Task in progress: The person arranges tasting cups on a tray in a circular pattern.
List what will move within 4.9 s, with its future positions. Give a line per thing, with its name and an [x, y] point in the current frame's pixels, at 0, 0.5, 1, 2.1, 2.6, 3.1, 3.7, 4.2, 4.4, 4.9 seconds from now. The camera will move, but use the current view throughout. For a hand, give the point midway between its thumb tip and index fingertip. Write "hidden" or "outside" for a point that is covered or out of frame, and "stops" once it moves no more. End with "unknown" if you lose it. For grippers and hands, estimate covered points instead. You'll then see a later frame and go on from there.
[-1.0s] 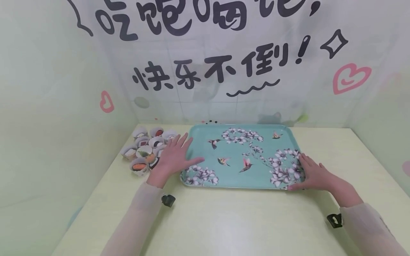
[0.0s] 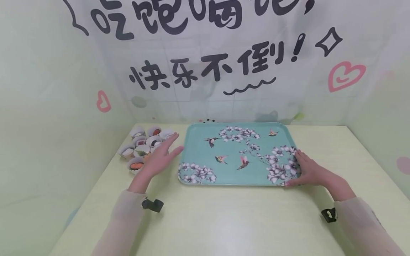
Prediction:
left hand: [175, 140] [154, 142] [142, 147] [128, 158] [132, 161] [132, 162] [133, 162] [134, 163] [133, 163] [129, 165]

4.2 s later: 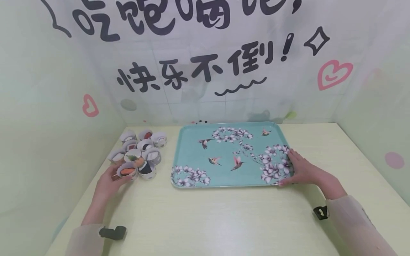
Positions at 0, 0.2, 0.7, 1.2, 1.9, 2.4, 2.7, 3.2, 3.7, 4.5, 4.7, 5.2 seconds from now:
clear cup with orange sushi piece: [127, 171] [126, 171] [125, 173] [119, 172] [118, 167] [120, 162] [125, 159] [132, 156] [140, 149] [157, 147] [161, 146] [171, 146]
left hand: [124, 168] [124, 168] [120, 170] [112, 170] [111, 165] [113, 160] [118, 157] [124, 154] [133, 148] [151, 145] [155, 145] [164, 144]

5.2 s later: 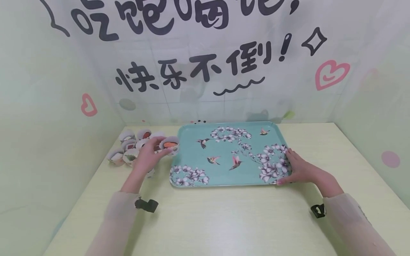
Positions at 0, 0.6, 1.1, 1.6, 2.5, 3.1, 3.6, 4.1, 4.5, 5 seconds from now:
clear cup with orange sushi piece: [170, 145] [178, 143] [186, 140] [194, 136] [204, 129] [212, 125] [218, 123] [221, 122] [223, 124] [223, 126]
left hand: [163, 143] [172, 140] [180, 138] [188, 134] [198, 127] [207, 123] [212, 120] [216, 121] [217, 122] [218, 124]

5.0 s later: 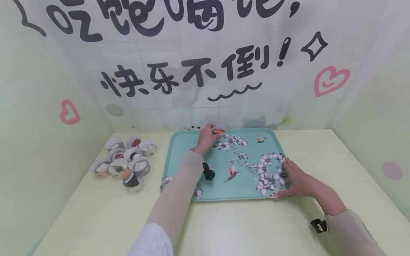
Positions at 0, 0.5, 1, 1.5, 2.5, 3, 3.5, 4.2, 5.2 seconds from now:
left hand: [212, 130] [212, 127] [206, 124] [206, 126] [207, 132] [206, 136] unknown

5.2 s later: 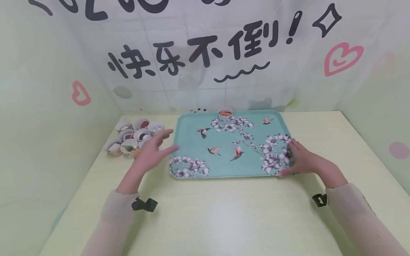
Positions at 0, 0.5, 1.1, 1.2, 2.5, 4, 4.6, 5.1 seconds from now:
clear cup with black seaweed hand roll: [143, 160] [143, 160] [143, 160] [143, 160] [143, 159] [149, 155] [158, 150] [167, 147]
left hand: [171, 138] [151, 144] [128, 150] [126, 153] [134, 158] [140, 155] [149, 150] [159, 147]

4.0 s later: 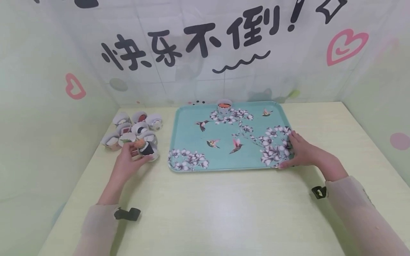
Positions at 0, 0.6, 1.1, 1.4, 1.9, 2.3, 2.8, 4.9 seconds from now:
clear cup with black seaweed hand roll: [147, 150] [156, 145] [165, 141] [170, 139] [177, 138] [183, 137] [189, 135] [218, 117]
left hand: [138, 149] [147, 145] [157, 141] [161, 140] [169, 137] [174, 137] [182, 134] [211, 118]

